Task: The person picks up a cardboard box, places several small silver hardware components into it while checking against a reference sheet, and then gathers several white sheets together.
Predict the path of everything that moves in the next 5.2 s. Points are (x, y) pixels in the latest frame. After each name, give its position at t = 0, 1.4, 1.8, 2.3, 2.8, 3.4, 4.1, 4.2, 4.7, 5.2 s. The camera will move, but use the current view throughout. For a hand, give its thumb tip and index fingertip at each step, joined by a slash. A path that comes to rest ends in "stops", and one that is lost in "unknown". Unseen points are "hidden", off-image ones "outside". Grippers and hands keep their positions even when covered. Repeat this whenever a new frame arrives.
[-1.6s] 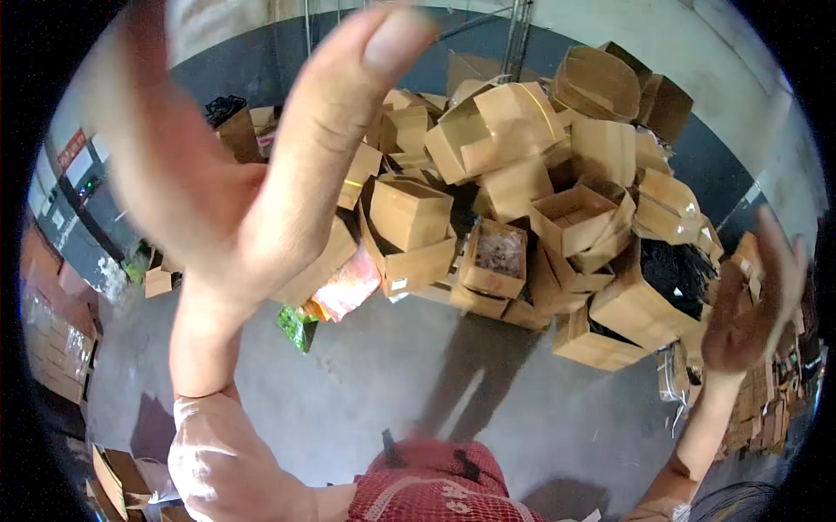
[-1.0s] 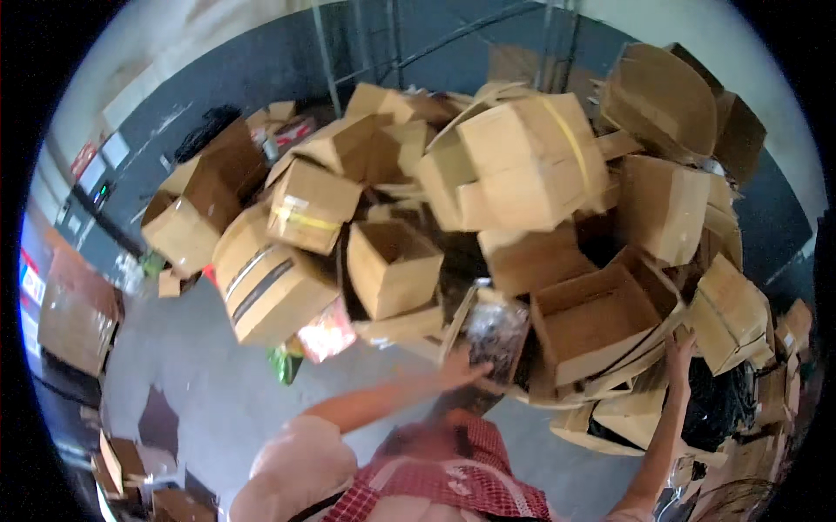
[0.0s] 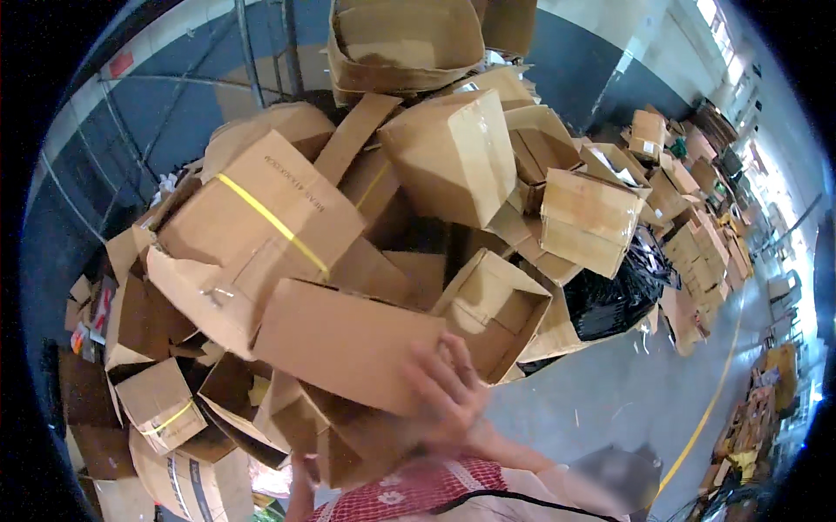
shallow open cardboard box: (542, 141) (524, 115) (565, 57) outside outside outside outside outside (709, 494) outside
deep open cardboard box: (353, 352) (446, 288) (456, 286) hidden hidden hidden hidden hidden hidden hidden
left hand: (301, 447)/(309, 448) (428, 371)/(418, 372) (450, 396)/(406, 402) outside outside outside (682, 519)/(681, 518) (691, 515)/(689, 513) (717, 480)/(711, 481) outside
right hand: (414, 406)/(409, 365) (527, 103)/(526, 101) (574, 30)/(559, 20) outside unknown

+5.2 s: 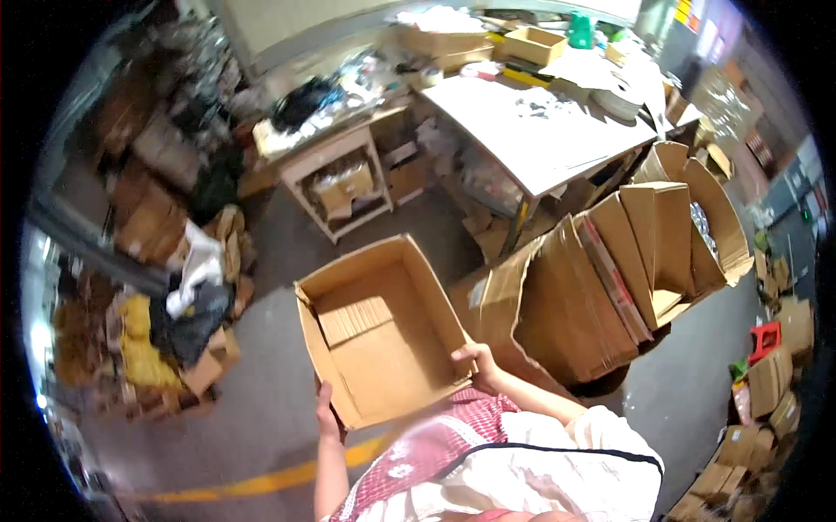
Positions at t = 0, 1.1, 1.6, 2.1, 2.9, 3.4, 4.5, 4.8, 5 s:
shallow open cardboard box: (383, 331) (454, 122) (462, 112) (465, 103) stops
left hand: (325, 383)/(332, 367) (420, 83)/(425, 101) (446, 69)/(442, 55) (521, 138)/(529, 142) (522, 140)/(531, 142) (527, 139)/(538, 138) (542, 146)/(552, 144) (541, 153)/(554, 147) (538, 155)/(553, 151)
right hand: (459, 354)/(444, 328) (542, 151)/(554, 149) (529, 145)/(545, 139) (533, 157)/(541, 148) (573, 169)/(576, 165) (556, 164)/(568, 154) (545, 165)/(560, 153) stops

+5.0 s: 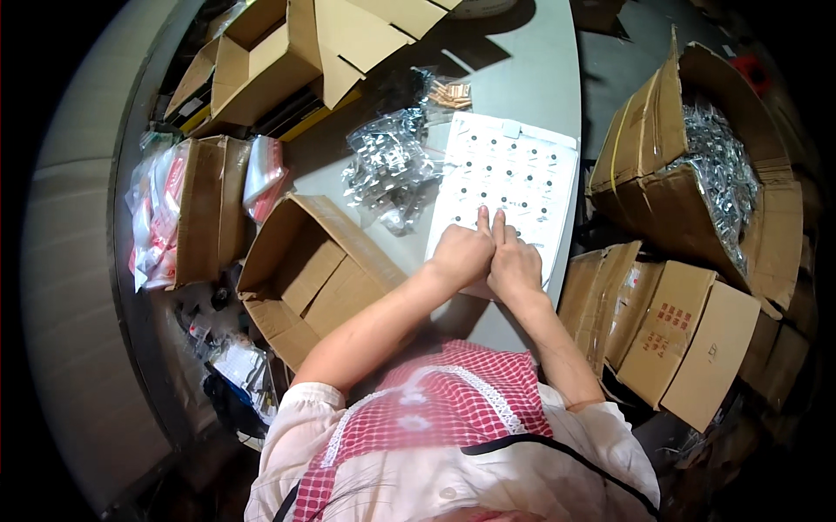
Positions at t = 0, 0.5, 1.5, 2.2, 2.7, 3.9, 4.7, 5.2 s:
left hand: (480, 250)/(489, 210) (481, 247)/(491, 206) (471, 250)/(483, 208) (477, 249)/(484, 209) (479, 247)/(483, 209) (480, 254)/(484, 209) (479, 250)/(483, 222) (479, 248)/(477, 245)
right hand: (500, 261)/(501, 210) (500, 259)/(502, 211) (556, 231)/(556, 198) (536, 223)/(534, 187) (518, 218)/(515, 183) (517, 222)/(512, 185) (489, 213)/(483, 180) (490, 210)/(471, 170)

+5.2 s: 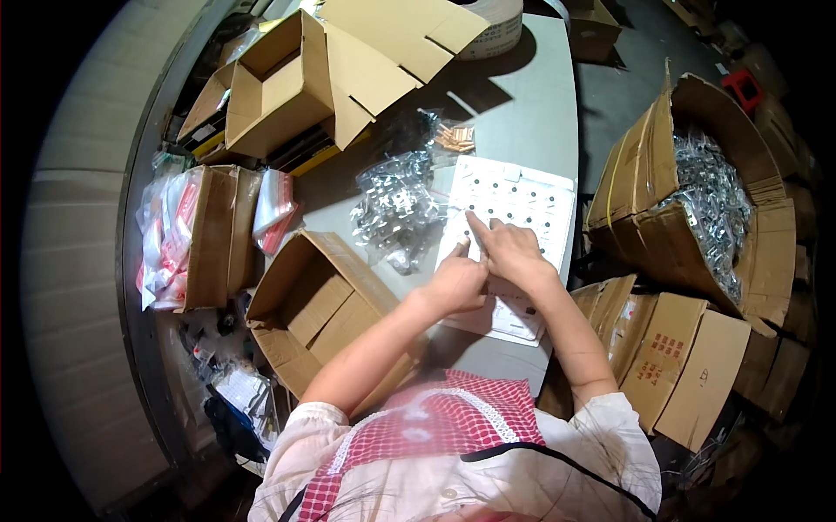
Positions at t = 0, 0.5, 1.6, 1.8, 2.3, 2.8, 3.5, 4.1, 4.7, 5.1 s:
clear bag of silver hardware: (388, 211) (388, 211) (388, 211) (388, 211) (386, 202) (318, 286) (287, 361) stops
large clear bag of silver hardware: (402, 184) (402, 184) (402, 184) (402, 184) (402, 184) (402, 184) (345, 217) (322, 334) stops
clear zip bag of metal brackets: hidden hidden hidden hidden hidden (424, 220) (424, 220) (444, 204) (363, 351) (363, 351)
small bag of white parts: (402, 262) (402, 262) (402, 262) (402, 262) (402, 262) (402, 262) (402, 262) (402, 262) (402, 262) (377, 293)
left hand: (481, 286)/(478, 283) (480, 290)/(478, 285) (474, 284)/(482, 248) (456, 269)/(472, 237) (422, 222)/(398, 151) (313, 315)/(352, 221) (341, 255)/(349, 226) (433, 224)/(429, 217) (370, 268)/(376, 248) (379, 297)/(369, 275)
right hand: (491, 250)/(473, 211) (489, 248)/(498, 201) (570, 222)/(566, 206) (576, 226)/(575, 210) (571, 230)/(573, 208) (574, 229)/(576, 208) (578, 222)/(579, 201) (574, 225)/(575, 206) stops

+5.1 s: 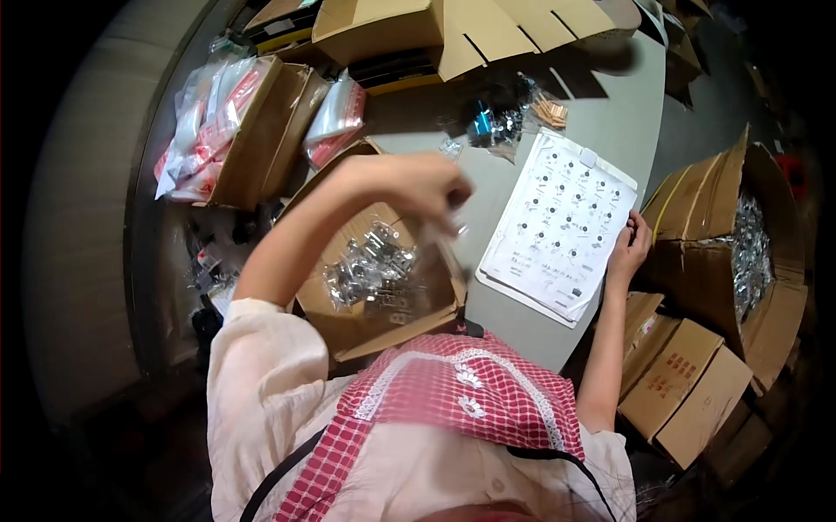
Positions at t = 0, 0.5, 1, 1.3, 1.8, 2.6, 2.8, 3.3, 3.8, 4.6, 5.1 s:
small bag of dark screws: (507, 125) (507, 125) (507, 125) (507, 125) (507, 125) (511, 122) (504, 132) (508, 152) hidden hidden hidden
left hand: (448, 236)/(439, 211) (456, 162)/(452, 152) (444, 127)/(437, 115) (447, 150)/(440, 142) (491, 128)/(465, 127) (513, 138)/(493, 116) (500, 150)/(498, 132) (511, 165)/(485, 150) (433, 195)/(439, 178) (486, 122)/(467, 118) (478, 119)/(491, 106)

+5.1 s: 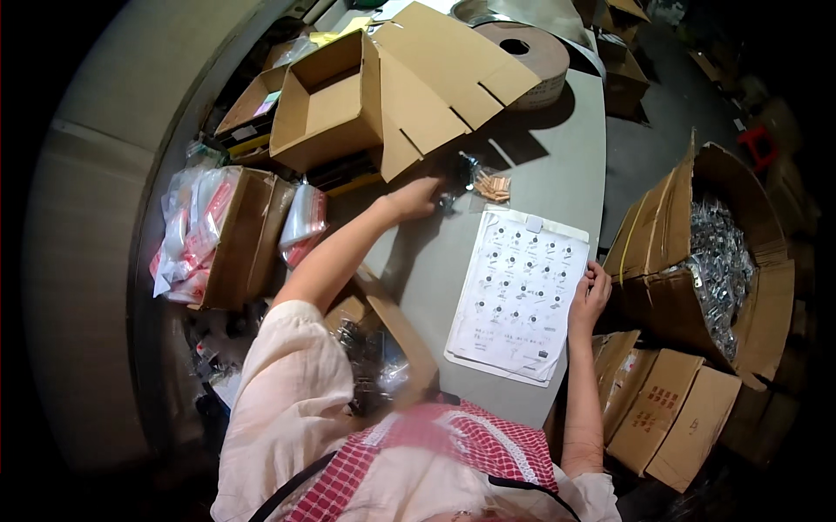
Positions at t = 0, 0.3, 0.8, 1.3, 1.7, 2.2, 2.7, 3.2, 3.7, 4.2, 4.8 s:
shallow open cardboard box: (363, 342) (363, 342) (363, 342) (363, 342) (363, 342) (363, 342) (363, 342) (363, 342) (349, 338) (350, 330) (358, 322)
small bags of copper and silver parts: (491, 187) (491, 187) (490, 188) (457, 201) (364, 337) (342, 368) stops
left hand: (430, 203)/(441, 187) (442, 187)/(455, 164) (464, 190)/(472, 178) (439, 218)/(448, 200) (339, 354)/(343, 329) (342, 374)/(345, 343) (303, 355)/(307, 345) (285, 355)/(284, 344) (290, 356)/(284, 339) (284, 346)/(287, 329) (350, 312)/(356, 289)
right hand: (587, 279)/(592, 265) (586, 278)/(597, 261) (586, 279)/(590, 266) (585, 273)/(587, 262) (586, 272)/(587, 261) (590, 270)/(591, 260) (589, 270)/(591, 260) (590, 270)/(592, 259) (592, 270)/(592, 258) (587, 270)/(589, 257) (513, 343)/(510, 321)

